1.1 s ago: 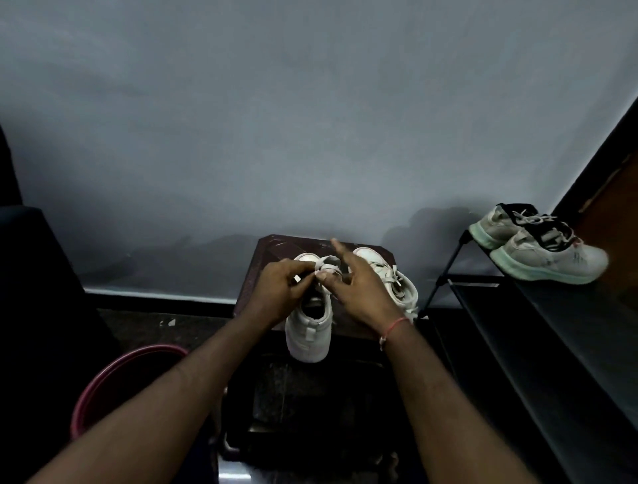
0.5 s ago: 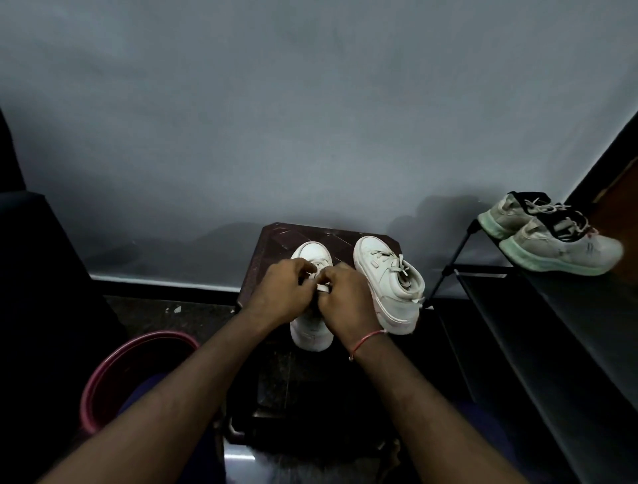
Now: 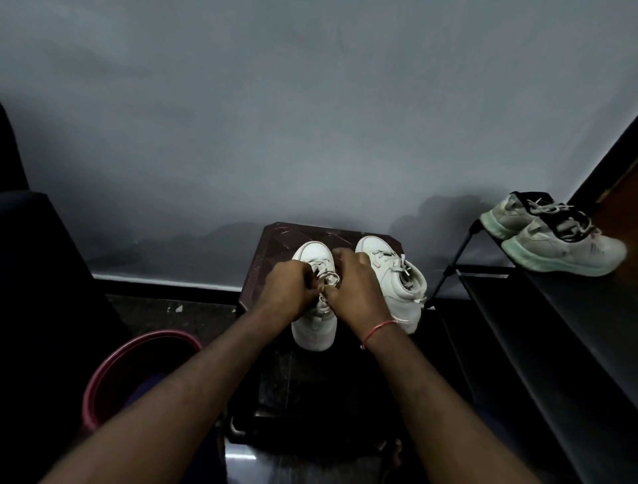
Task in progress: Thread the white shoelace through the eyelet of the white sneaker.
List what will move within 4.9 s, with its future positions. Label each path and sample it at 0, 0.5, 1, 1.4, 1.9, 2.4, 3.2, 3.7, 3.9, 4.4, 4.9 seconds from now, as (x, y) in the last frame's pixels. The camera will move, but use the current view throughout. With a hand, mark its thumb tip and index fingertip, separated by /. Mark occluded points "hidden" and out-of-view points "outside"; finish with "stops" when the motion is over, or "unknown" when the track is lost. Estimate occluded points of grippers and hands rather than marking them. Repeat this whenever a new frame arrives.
white sneaker (left foot): (314, 296) (314, 298) (314, 298) (314, 298) (315, 293) (326, 272) (324, 265) (372, 284) (470, 271) outside outside
white sneaker (right foot): (393, 282) (393, 282) (393, 282) (393, 282) (386, 282) (367, 278) (361, 269) (426, 315) (577, 317) outside outside
left hand: (317, 289)/(315, 288) (306, 278)/(311, 281) (317, 294)/(306, 283) (310, 288)/(302, 280) (338, 324)/(318, 282) (336, 293)/(326, 266) (332, 315)/(324, 261) (377, 324)/(372, 271) (476, 321)/(462, 259) (630, 315)/(630, 291) (608, 342)/(606, 308)
right hand: (326, 285)/(329, 260) (314, 283)/(311, 280) (325, 288)/(317, 284) (315, 297)/(311, 284) (374, 291)/(395, 262) (350, 290)/(370, 263) (322, 305)/(321, 287) (368, 295)/(383, 287) (471, 284)/(500, 277) outside outside

